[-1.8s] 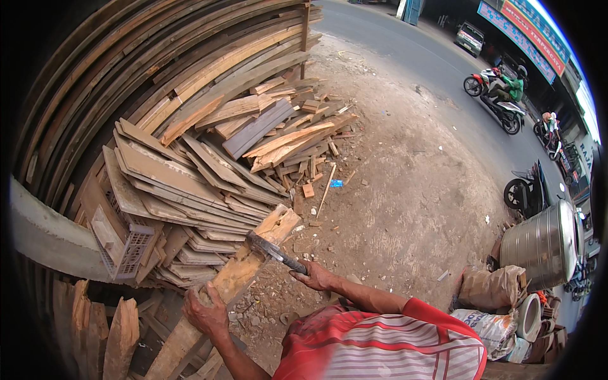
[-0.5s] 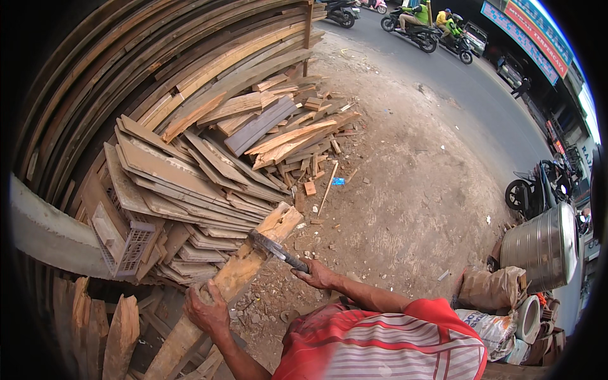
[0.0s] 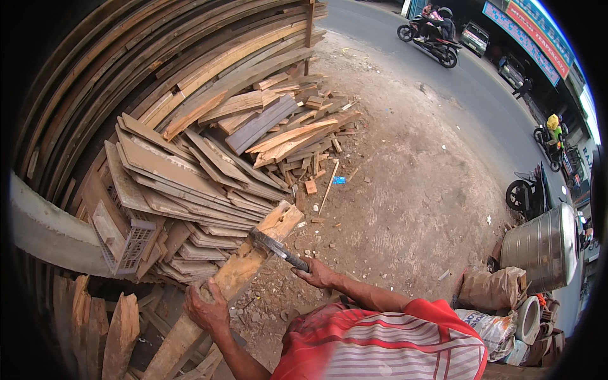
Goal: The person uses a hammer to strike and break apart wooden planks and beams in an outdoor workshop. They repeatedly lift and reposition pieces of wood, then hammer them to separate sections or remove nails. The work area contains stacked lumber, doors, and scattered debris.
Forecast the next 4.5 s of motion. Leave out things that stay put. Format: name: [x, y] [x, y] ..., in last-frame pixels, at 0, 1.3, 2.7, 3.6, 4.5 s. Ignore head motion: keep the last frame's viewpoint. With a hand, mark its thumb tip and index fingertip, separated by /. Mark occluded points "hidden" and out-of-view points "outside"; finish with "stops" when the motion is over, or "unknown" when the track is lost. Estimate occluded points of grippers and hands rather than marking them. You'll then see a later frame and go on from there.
claw hammer with dark handle: [281, 252] [281, 251] [297, 237] [303, 232] [303, 229]
long notched wooden beam: [186, 332] [186, 331] [178, 341] [167, 360] [166, 361]
left hand: [209, 281]/[194, 285] [208, 280]/[198, 285] [229, 284]/[204, 277] [238, 304]/[194, 288] [237, 304]/[194, 289]
right hand: [293, 271]/[297, 267] [294, 270]/[298, 266] [301, 266]/[308, 268] [302, 256]/[312, 257] [301, 252]/[312, 254]

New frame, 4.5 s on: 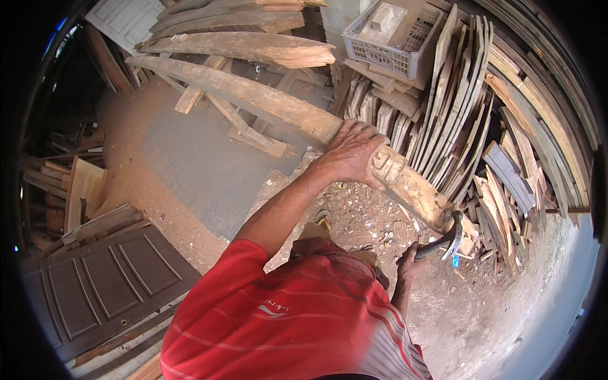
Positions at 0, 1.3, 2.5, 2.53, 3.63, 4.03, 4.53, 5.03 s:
claw hammer with dark handle: [437, 245] [428, 237] [434, 243] [430, 244] [467, 214] [514, 180] [525, 169] [505, 176]
long notched wooden beam: [277, 106] [296, 111] [302, 116] [301, 116] [309, 111] [312, 110] [318, 109] [319, 107]
left hand: [376, 192]/[381, 139] [367, 184]/[378, 136] [372, 186]/[383, 138] [371, 186]/[382, 139] [385, 157]/[364, 138] [389, 156]/[366, 142] stops
right hand: [414, 244]/[411, 254] [407, 246]/[406, 249] [416, 266]/[412, 271] [414, 265]/[409, 271] [465, 235]/[460, 239] [509, 198]/[498, 204] [520, 186]/[512, 195] [505, 193]/[501, 200]

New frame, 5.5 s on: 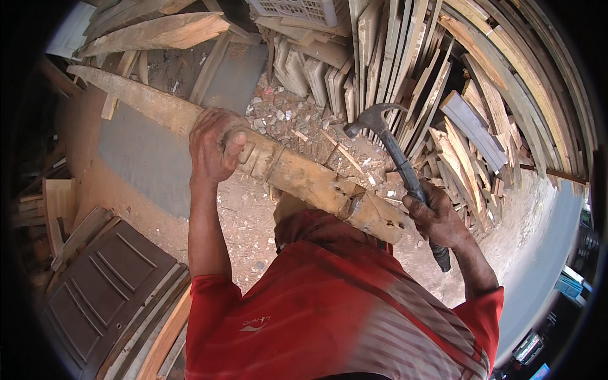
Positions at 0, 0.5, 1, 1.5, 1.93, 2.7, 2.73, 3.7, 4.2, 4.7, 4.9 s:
claw hammer with dark handle: [406, 171] [516, 130] [526, 133] [465, 133] [408, 180] [511, 141] [530, 140] [420, 166] [403, 184] [402, 187] [466, 140]
right hand: [405, 202]/[410, 203] [491, 151]/[482, 165] [504, 146]/[492, 158] [456, 170]/[456, 177] [415, 207]/[421, 207] [491, 167]/[484, 178] [509, 157]/[500, 175] [426, 199]/[432, 205] [409, 213]/[418, 213] [413, 208]/[421, 215] [456, 176]/[456, 185]

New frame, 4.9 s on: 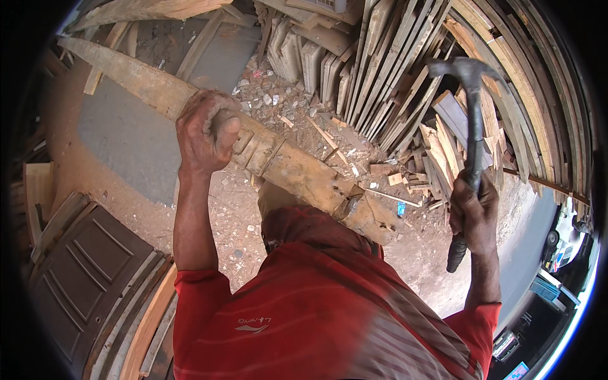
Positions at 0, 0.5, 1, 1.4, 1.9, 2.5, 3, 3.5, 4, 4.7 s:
claw hammer with dark handle: [474, 147] [445, 151] [419, 169] [406, 184] [525, 189] [495, 182] [513, 182] [415, 173] [345, 188] [211, 183]
long notched wooden beam: [156, 88] [156, 82] [156, 82] [156, 83] [153, 91] [152, 93] [152, 99] [148, 98] [119, 90] [107, 79]
left hand: [245, 118]/[231, 106] [246, 115]/[232, 104] [246, 110]/[231, 100] [243, 112]/[230, 103] [244, 112]/[233, 104] [249, 110]/[233, 106] [245, 108]/[233, 103] [248, 113]/[235, 112] [248, 110]/[236, 110] [253, 103]/[246, 99]
right hand: [461, 181]/[458, 190] [439, 195]/[441, 196] [421, 212]/[427, 209] [428, 207]/[432, 213] [500, 194]/[489, 210] [463, 204]/[460, 215] [496, 170]/[490, 192] [397, 201]/[402, 207] [333, 220]/[338, 217] [198, 235]/[213, 198]

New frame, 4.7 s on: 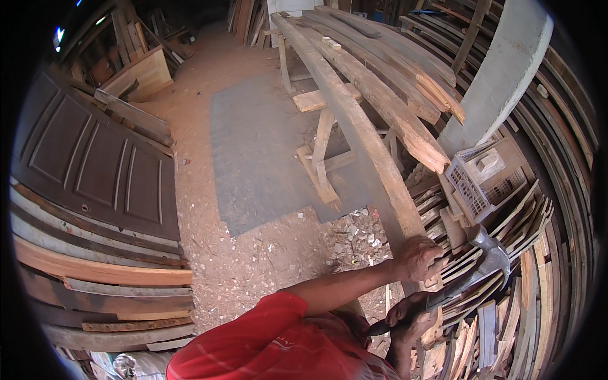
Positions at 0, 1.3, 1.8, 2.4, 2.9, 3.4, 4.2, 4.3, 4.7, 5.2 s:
claw hammer with dark handle: [447, 293] [350, 137] [348, 126] [351, 132] [350, 128] [321, 78] [315, 94] [315, 95] [317, 107] [306, 92]
long notched wooden beam: [366, 142] [340, 105] [340, 105] [340, 105] [340, 105] [340, 105] [340, 105] [340, 105] [340, 105] [296, 69]
left hand: [442, 262]/[437, 256] [252, 230]/[251, 239] [246, 184]/[244, 191] [253, 169]/[248, 176] [260, 129]/[257, 133] [241, 136]/[239, 140] [241, 120]/[239, 123] [243, 116]/[241, 120] [265, 83]/[265, 89] [285, 47]/[295, 52]
right hand: [428, 312]/[413, 298] [352, 130]/[346, 140] [353, 116]/[345, 124] [349, 126]/[342, 138] [348, 122]/[342, 134] [317, 74]/[316, 85] [317, 89]/[308, 99] [317, 91]/[308, 101] [320, 104]/[312, 110] [311, 93]/[304, 93]

